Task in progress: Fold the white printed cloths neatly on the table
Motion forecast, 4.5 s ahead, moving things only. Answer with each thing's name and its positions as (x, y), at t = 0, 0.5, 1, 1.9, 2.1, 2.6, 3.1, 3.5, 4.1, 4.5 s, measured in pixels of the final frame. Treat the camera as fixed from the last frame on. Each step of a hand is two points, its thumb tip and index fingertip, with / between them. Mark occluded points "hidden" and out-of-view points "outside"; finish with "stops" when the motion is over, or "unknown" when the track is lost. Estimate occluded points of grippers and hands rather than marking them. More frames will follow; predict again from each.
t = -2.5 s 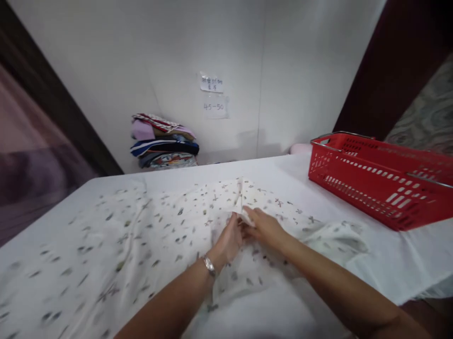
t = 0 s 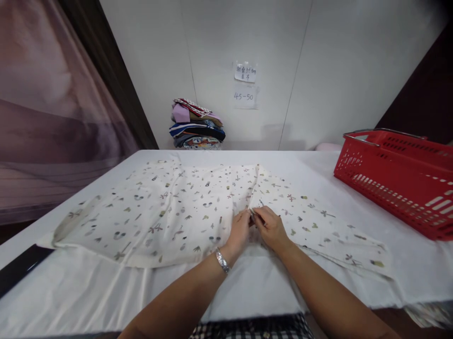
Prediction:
white printed cloth: (209, 212) (208, 213) (202, 214) (201, 214) (201, 213) (202, 205) (207, 193) (202, 198) (225, 199) (200, 204)
left hand: (253, 211)/(253, 220) (252, 211)/(253, 221) (258, 209)/(259, 207) (266, 216)/(267, 206) (261, 215)/(262, 206) (260, 185)/(262, 174) (259, 176)/(260, 178) (250, 197)/(247, 201) (246, 128)/(241, 132) (235, 214)/(227, 222)
right hand: (256, 216)/(250, 213) (256, 216)/(249, 213) (252, 219)/(249, 212) (260, 216)/(255, 210) (276, 205)/(272, 203) (340, 175)/(336, 170) (379, 177)/(375, 172) (358, 181)/(355, 179) (382, 102)/(379, 98) (345, 206)/(337, 203)

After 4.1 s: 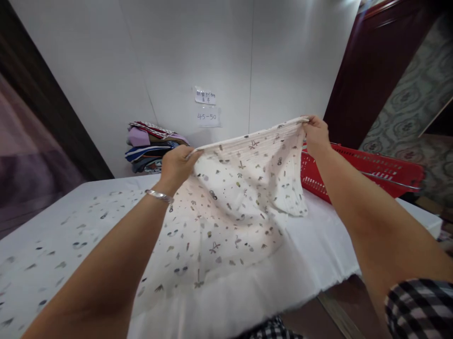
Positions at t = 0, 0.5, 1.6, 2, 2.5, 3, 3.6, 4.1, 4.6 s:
white printed cloth: (188, 226) (159, 238) (166, 243) (166, 243) (166, 244) (170, 240) (194, 226) (185, 236) (178, 239)
left hand: (200, 156)/(198, 159) (201, 239)/(194, 249) (273, 217)/(270, 220) (268, 216)/(271, 221) (270, 218)/(274, 220) (271, 221)/(273, 220) (189, 157)/(181, 152) (173, 183)/(166, 189) unknown
right hand: (300, 128)/(298, 125) (293, 209)/(289, 208) (274, 218)/(273, 215) (275, 218)/(275, 217) (275, 218)/(276, 218) (275, 218)/(272, 212) (293, 214)/(287, 211) (304, 216)/(301, 218) (311, 210)/(308, 213)

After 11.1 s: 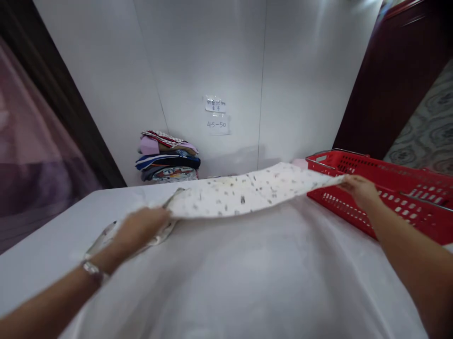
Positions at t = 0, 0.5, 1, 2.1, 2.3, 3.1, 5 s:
white printed cloth: (230, 196) (238, 237) (236, 245) (228, 245) (225, 253) (231, 264) (235, 252)
right hand: (343, 179)/(343, 180) (374, 238)/(375, 240) (373, 248)/(368, 244) (324, 237)/(322, 228) (332, 239)/(332, 231) outside outside

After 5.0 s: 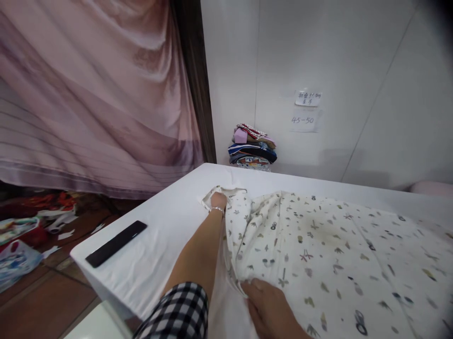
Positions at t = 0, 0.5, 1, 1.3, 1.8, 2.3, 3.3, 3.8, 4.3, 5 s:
white printed cloth: (322, 254) (322, 252) (308, 252) (301, 256) (327, 281) (329, 280) (335, 280) stops
right hand: (251, 304)/(238, 291) (246, 305)/(236, 293) (253, 302)/(237, 290) (253, 300)/(239, 291) (249, 314)/(240, 300) (236, 263)/(230, 266) (233, 276)/(235, 282) (228, 292)/(235, 306) (229, 291)/(235, 305) (232, 292)/(228, 298)

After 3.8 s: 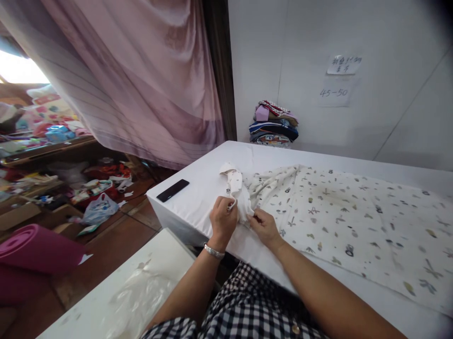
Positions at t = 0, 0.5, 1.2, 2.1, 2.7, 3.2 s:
white printed cloth: (329, 215) (330, 213) (330, 215) (292, 203) (265, 203) (253, 202)
left hand: (236, 205)/(237, 206) (244, 212)/(251, 210) (249, 216)/(254, 208) (182, 196)/(186, 197) (203, 193)/(206, 191) (202, 194)/(206, 191)
right hand: (248, 216)/(253, 225) (249, 216)/(253, 225) (251, 218)/(248, 222) (243, 224)/(239, 225) (233, 166)/(234, 169) (225, 171)/(229, 170)

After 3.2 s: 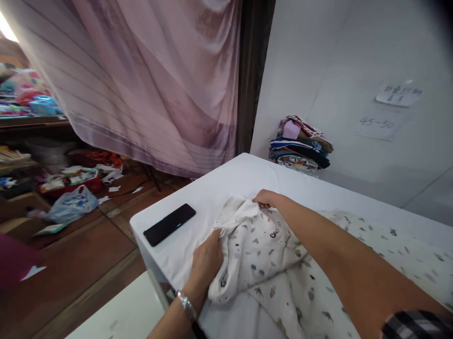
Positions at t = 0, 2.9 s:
white printed cloth: (297, 273) (254, 230)
left hand: (217, 240)/(222, 233) (178, 201)/(178, 196)
right hand: (248, 202)/(255, 202) (246, 145)/(250, 139)

